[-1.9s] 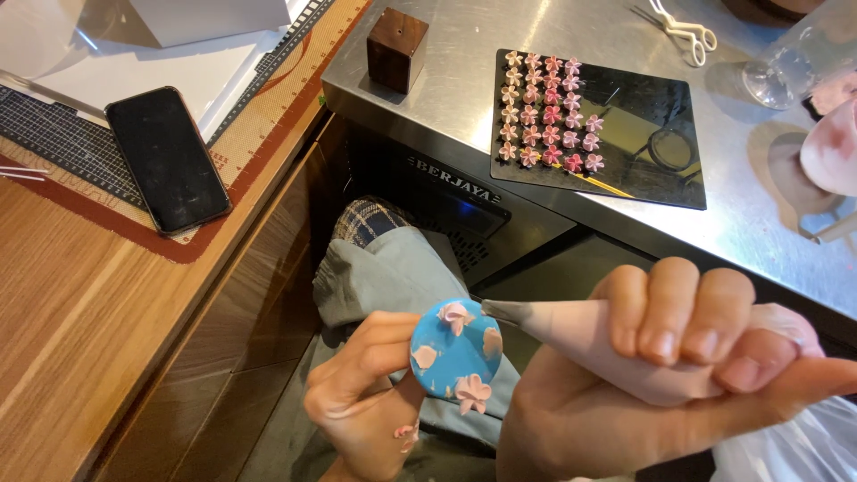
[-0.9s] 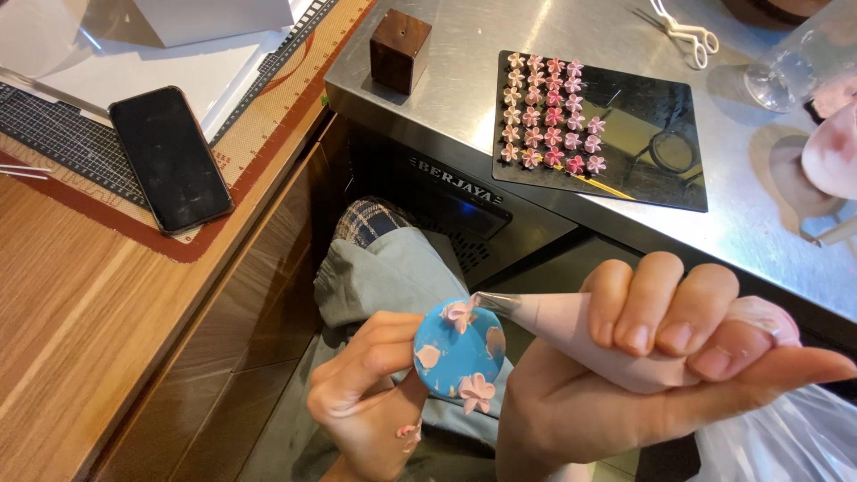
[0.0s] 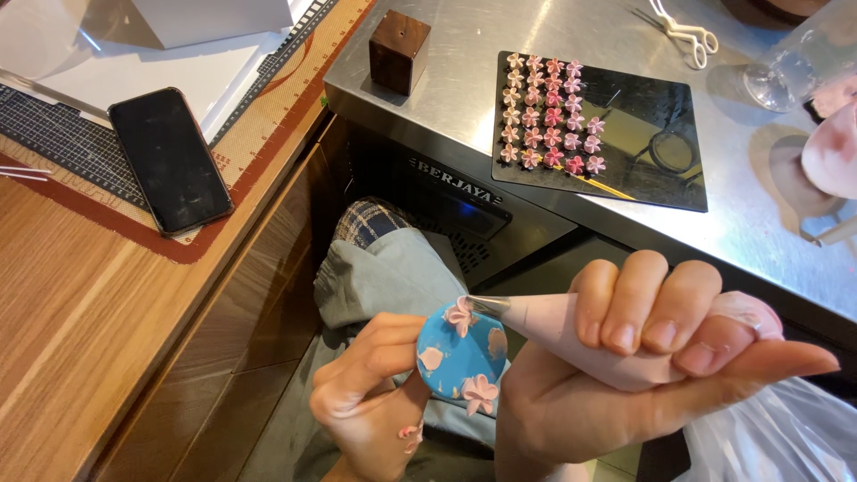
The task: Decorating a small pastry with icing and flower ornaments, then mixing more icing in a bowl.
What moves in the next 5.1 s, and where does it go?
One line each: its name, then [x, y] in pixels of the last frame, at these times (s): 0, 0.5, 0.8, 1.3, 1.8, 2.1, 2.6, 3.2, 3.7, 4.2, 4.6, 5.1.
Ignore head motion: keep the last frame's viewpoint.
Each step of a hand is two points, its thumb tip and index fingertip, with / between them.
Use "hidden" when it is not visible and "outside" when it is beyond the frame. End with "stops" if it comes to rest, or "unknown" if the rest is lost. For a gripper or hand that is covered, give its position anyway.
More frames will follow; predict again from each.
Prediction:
blue flower nail: [461, 351] [460, 351] [457, 349] [450, 313] [470, 329] [469, 328] [468, 328] [467, 329] [465, 329] [464, 328] [456, 326] [440, 319]
piping bag with pale pink icing: [616, 337] [617, 341] [628, 363] [652, 331] [602, 349] [595, 353] [594, 354] [587, 355] [585, 357] [586, 361] [652, 388] [607, 385]
pink icing flower: [461, 316] [460, 316] [456, 318] [449, 280] [450, 326] [449, 327] [450, 329] [450, 337] [448, 337] [446, 337] [441, 350] [446, 356]
pink icing flower: [479, 394] [478, 392] [475, 393] [459, 351] hidden hidden hidden [511, 310] [510, 311] [508, 313] [496, 306] [457, 278]
left hand: [445, 346]/[436, 366] [444, 341]/[436, 364] [444, 344]/[436, 361] [444, 326]/[435, 321] [449, 329]/[452, 339] [448, 333]/[449, 345] [443, 332]/[449, 343] [453, 328]/[450, 345] [453, 331]/[450, 343] [451, 326]/[448, 342] [436, 332]/[436, 347] [431, 324]/[418, 344]
right hand: [802, 385]/[673, 367] [807, 391]/[676, 368] [839, 397]/[704, 403] [844, 360]/[742, 349] [811, 394]/[660, 378] [795, 396]/[646, 379] [797, 397]/[652, 381] [777, 396]/[641, 386] [781, 396]/[639, 390] [786, 401]/[644, 398] [822, 386]/[743, 422] [807, 414]/[678, 422]

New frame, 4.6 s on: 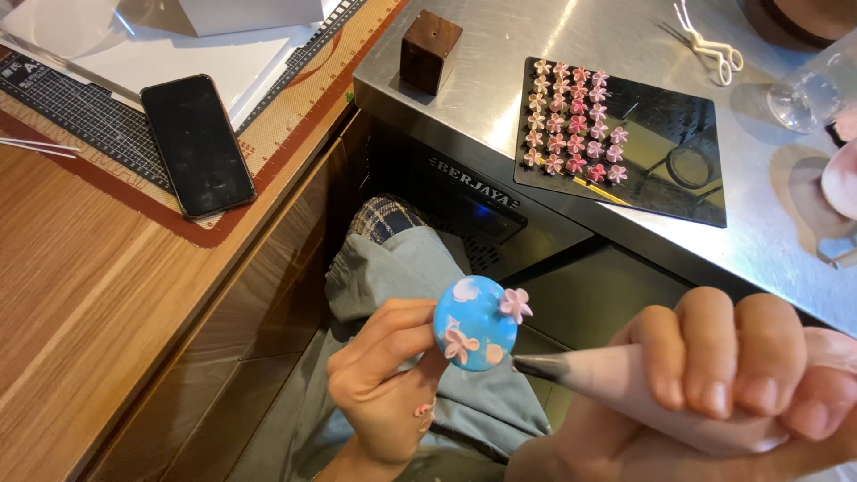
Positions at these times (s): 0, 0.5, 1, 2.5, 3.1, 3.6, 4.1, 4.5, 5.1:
blue flower nail: [475, 323] [460, 314] [458, 313] [453, 315] [444, 315] [400, 252] [357, 265] [337, 251] [433, 182]
piping bag with pale pink icing: [676, 391] [636, 383] [616, 378] [621, 375] [688, 436] outside [552, 14] outside outside
white flower-lifter scissors: [703, 46] [703, 46] [703, 46] [703, 46] [703, 46] [703, 46] [703, 46] [703, 46] [706, 78]
pink icing flower: [459, 345] [464, 352] [463, 348] [466, 350] [446, 352] [368, 252] [326, 264] [305, 252] [398, 173]
pink icing flower: [516, 305] [479, 275] [476, 272] [461, 273] [457, 274] [432, 253] [383, 264] [361, 250] [464, 194]
left hand: [455, 327]/[455, 342] [451, 319]/[438, 338] [444, 321]/[437, 337] [449, 316]/[432, 334] [438, 323]/[422, 330] [365, 274]/[365, 244] [346, 275]/[356, 265] [359, 196]/[361, 191] [435, 202]/[423, 182]
right hand: [852, 395]/[771, 427] [844, 417]/[709, 421] [837, 424]/[672, 417] [831, 416]/[678, 410] [849, 409]/[813, 401] outside [485, 25]/[507, 28] [540, 1]/outside [715, 103]/[716, 89]

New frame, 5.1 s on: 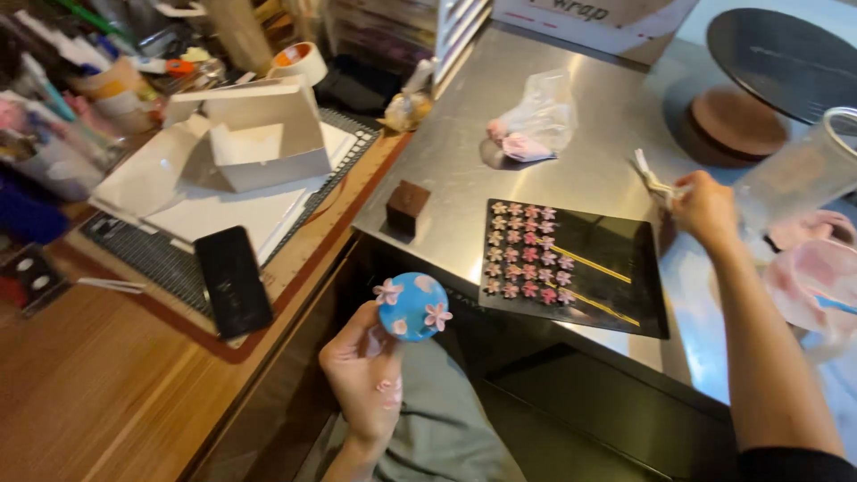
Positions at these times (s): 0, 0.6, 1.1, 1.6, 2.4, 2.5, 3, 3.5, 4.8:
blue flower nail: [411, 307] [405, 340] [426, 340] [465, 325] [505, 317] [480, 312] [456, 308] [456, 307] [480, 317]
white flower-lifter scissors: [659, 185] [511, 313] [488, 316] [526, 299] [620, 255] [628, 246] [611, 260] [611, 257] [568, 326]
pink icing flower: [388, 292] [396, 326] [418, 327] [460, 304] [562, 238] [581, 225] [563, 251] stops
pink icing flower: [437, 316] [435, 364] [453, 365] [489, 352] [520, 345] [491, 340] [465, 336] stops
left hand: [415, 322]/[402, 309] [389, 342]/[396, 355] [410, 337]/[414, 355] [451, 324]/[454, 337] [503, 322]/[499, 323] [470, 319]/[477, 325] [453, 318]/[451, 316] [452, 317]/[450, 314] [470, 323]/[473, 327]
right hand: [677, 199]/[677, 187] [596, 316]/[586, 283] [576, 330]/[540, 280] [597, 324]/[567, 282] [661, 283]/[645, 254] [669, 273]/[654, 247] [643, 278]/[630, 262] [645, 280]/[631, 253] [651, 341]/[618, 295]

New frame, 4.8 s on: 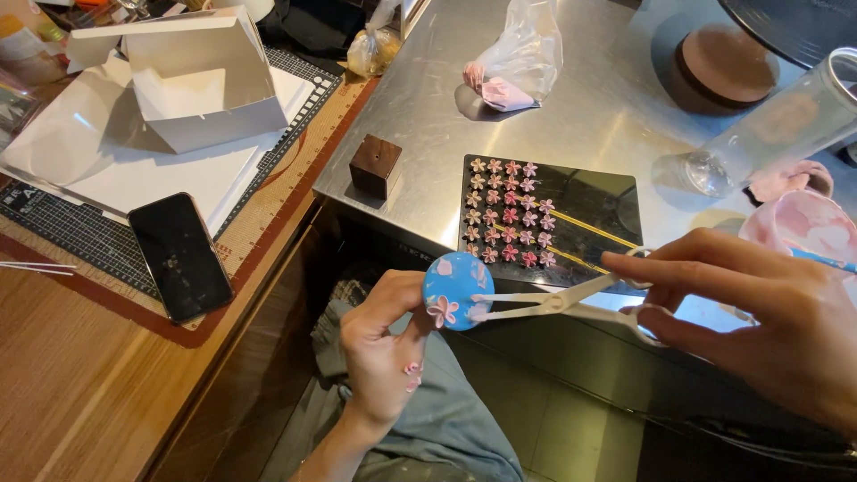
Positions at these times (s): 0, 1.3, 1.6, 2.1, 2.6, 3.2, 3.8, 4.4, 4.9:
blue flower nail: [458, 291] [503, 250] [438, 246] [412, 247] [338, 165] [358, 135] [367, 147] [376, 144] [376, 144]
piping bag with pale pink icing: [513, 74] [513, 74] [513, 74] [513, 74] [513, 74] [513, 74] [513, 74] outside [694, 106]
white flower-lifter scissors: [556, 304] [558, 276] [610, 190] [591, 201] [600, 200] [601, 140] [626, 115] [668, 75] [668, 75]
pink icing flower: [442, 311] [491, 283] [556, 177] [543, 192] [540, 180] stops
left hand: [448, 298]/[451, 302] [480, 270]/[487, 292] [416, 277]/[423, 272] [392, 278]/[398, 277] [339, 192]/[328, 188] [364, 147]/[353, 133] [363, 158]/[359, 145] unknown
right hand: [638, 310]/[606, 264] [610, 294]/[577, 258] [644, 204]/[631, 180] [623, 216]/[610, 193] [635, 225]/[625, 188] [610, 158]/[622, 144] [564, 122]/[574, 112] [513, 24]/[519, 38] [792, 77]/[813, 228]

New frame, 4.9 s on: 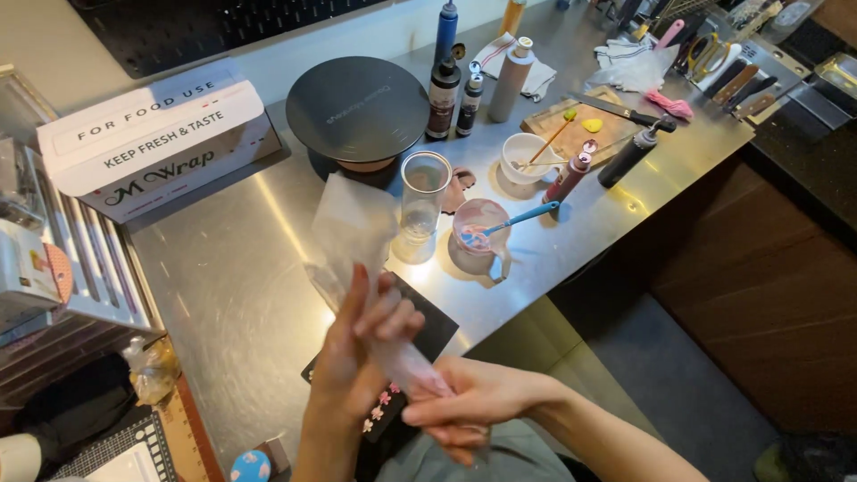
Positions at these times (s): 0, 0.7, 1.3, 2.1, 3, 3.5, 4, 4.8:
piping bag with pale pink icing: [382, 328] [493, 178] [493, 170] [512, 189] [465, 196] [559, 200] [563, 248] [552, 271]
black tray of icing flowers: [402, 341] [378, 357] [337, 334] [305, 313] stops
handled bowl of pink icing: [481, 226] [481, 226] [481, 226] [478, 241] [493, 240] stops
left hand: [367, 279]/[404, 285] [483, 314]/[463, 307] [442, 323]/[404, 316] [497, 293]/[482, 281] [453, 172]/[465, 179] [567, 221]/[556, 197] [603, 269]/[618, 233] [580, 280]/[574, 289]
right hand: [403, 402]/[455, 437] [479, 173]/[479, 209] [475, 168]/[481, 203] [484, 187]/[485, 199] [498, 234]/[495, 226] [534, 184]/[531, 135] [528, 221]/[526, 172] [521, 238]/[521, 189]

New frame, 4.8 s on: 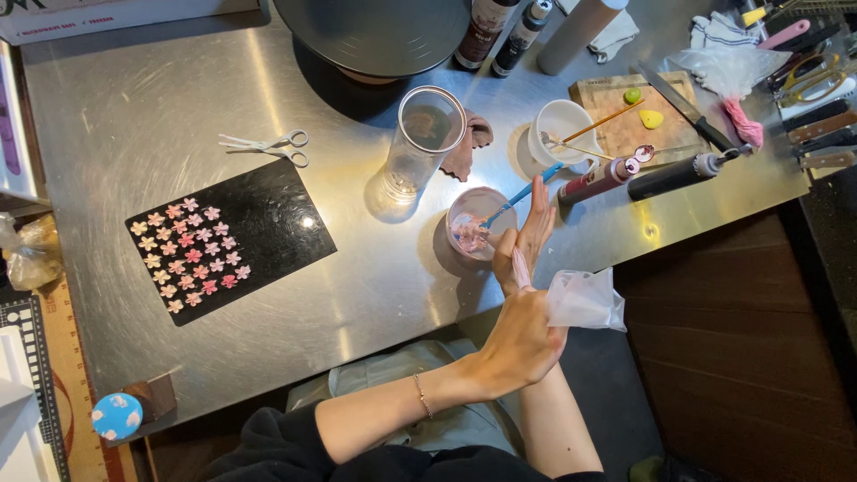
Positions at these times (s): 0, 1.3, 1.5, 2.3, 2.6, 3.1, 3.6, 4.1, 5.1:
piping bag with pale pink icing: [533, 289] [546, 305] [568, 308] [632, 195] [390, 17] [446, 100] [460, 104] [416, 150] [359, 133]
left hand: [559, 321]/[548, 328] [573, 357]/[559, 349] [601, 357]/[641, 320] [635, 212]/[630, 163] outside/[420, 47] [434, 112]/[428, 117] [454, 125]/[435, 133] [346, 143]/[357, 149] [375, 272]/[372, 272]
right hand: [513, 236]/[537, 178] [503, 227]/[515, 172] [503, 212]/[516, 180] [493, 201]/[497, 200] [426, 123]/[432, 111] [490, 81]/[484, 61] [498, 91]/[482, 89] [462, 118]/[457, 120] [656, 185]/[691, 184]

